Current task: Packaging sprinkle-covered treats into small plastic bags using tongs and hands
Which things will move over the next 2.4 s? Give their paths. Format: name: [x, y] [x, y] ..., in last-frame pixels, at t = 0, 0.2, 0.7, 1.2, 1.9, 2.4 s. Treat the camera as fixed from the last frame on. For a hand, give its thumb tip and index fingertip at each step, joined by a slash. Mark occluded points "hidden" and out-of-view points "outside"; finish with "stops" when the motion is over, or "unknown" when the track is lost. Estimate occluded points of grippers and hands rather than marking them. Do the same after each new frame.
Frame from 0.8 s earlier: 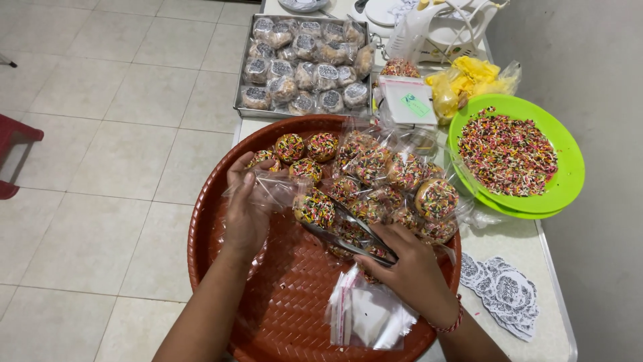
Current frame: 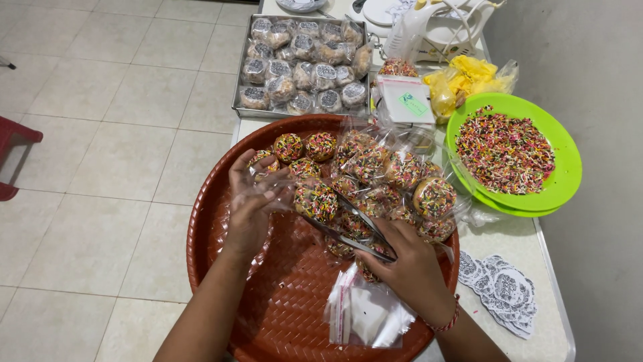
small clear plastic bag: [281, 193] [281, 195] [280, 194] [285, 199] [302, 196] [303, 193]
left hand: [273, 195]/[254, 154] [275, 199]/[255, 154] [281, 195]/[254, 154] [284, 202]/[259, 149] [309, 201]/[283, 162] [307, 198]/[294, 170]

